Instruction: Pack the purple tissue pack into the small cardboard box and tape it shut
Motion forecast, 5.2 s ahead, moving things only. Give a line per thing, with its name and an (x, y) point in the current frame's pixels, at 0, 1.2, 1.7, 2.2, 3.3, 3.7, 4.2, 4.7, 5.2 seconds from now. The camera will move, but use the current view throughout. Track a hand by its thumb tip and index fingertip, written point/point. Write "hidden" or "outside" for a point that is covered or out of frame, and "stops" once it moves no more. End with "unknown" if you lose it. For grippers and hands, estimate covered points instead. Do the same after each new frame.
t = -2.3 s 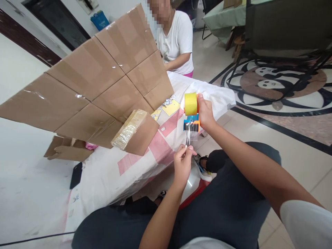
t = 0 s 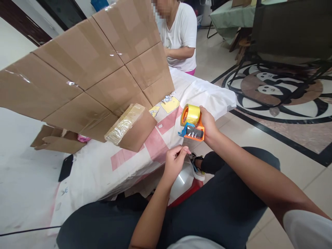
small taped cardboard box: (131, 127) (131, 127) (131, 127) (131, 127) (133, 124) (139, 133) stops
orange and blue tape dispenser with yellow roll: (192, 122) (202, 110) (214, 109) (196, 102) (181, 103) stops
strip of clear tape: (186, 143) (189, 147) (175, 142) (174, 140) hidden hidden (130, 137) stops
left hand: (187, 146)/(191, 156) (182, 154)/(188, 166) (174, 145)/(176, 153) (170, 143)/(174, 150) (135, 133)/(122, 125) (133, 145)/(133, 134) stops
right hand: (200, 98)/(195, 109) (215, 96)/(205, 108) (238, 85)/(217, 91) (195, 92)/(195, 99) (179, 110)/(181, 112) (160, 123)/(167, 111) (130, 132)/(135, 116) (139, 135)/(131, 127) (138, 136)/(128, 127)

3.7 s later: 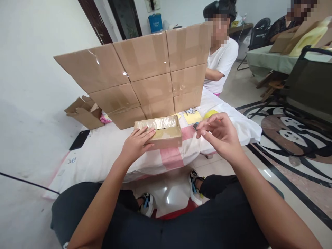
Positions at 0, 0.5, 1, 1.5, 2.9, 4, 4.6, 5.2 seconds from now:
strip of clear tape: hidden (165, 134) (164, 135) (164, 135) (165, 134) (163, 135) (166, 132) (160, 127)
left hand: (153, 142)/(156, 132) (153, 144)/(157, 135) (152, 143)/(156, 135) (152, 143)/(157, 135) (163, 141)/(161, 135) (164, 139)/(160, 136) (163, 137)/(159, 138) (167, 138)/(159, 139)
right hand: (201, 133)/(210, 124) (164, 130)/(174, 119) (168, 136)/(166, 126) (166, 136)/(164, 125) (166, 136)/(164, 126) (164, 137)/(162, 125) (164, 131)/(164, 118) (158, 123)/(159, 125)

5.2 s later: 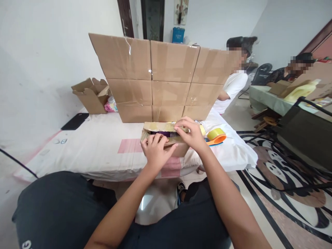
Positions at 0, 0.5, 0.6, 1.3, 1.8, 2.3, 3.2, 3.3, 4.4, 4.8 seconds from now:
left hand: (175, 144)/(167, 143) (171, 144)/(168, 141) (171, 144)/(168, 140) (130, 137)/(134, 131) (144, 141)/(147, 142) (143, 141)/(146, 141) stops
right hand: (175, 127)/(175, 130) (172, 124)/(174, 127) (172, 125)/(175, 127) (189, 125)/(187, 129) (186, 158)/(184, 151) (185, 154)/(183, 149) stops

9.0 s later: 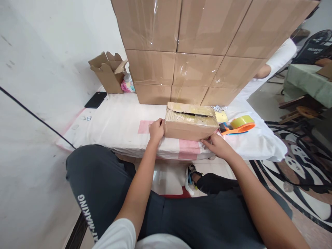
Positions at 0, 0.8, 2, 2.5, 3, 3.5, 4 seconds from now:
small taped cardboard box: (190, 121) (190, 122) hidden (284, 83) (252, 93) stops
right hand: (203, 140)/(204, 138) (203, 140)/(204, 139) (219, 127)/(223, 117) (279, 120)/(323, 108) (261, 105)/(283, 99) (203, 111)/(200, 112) (178, 122)/(177, 121)

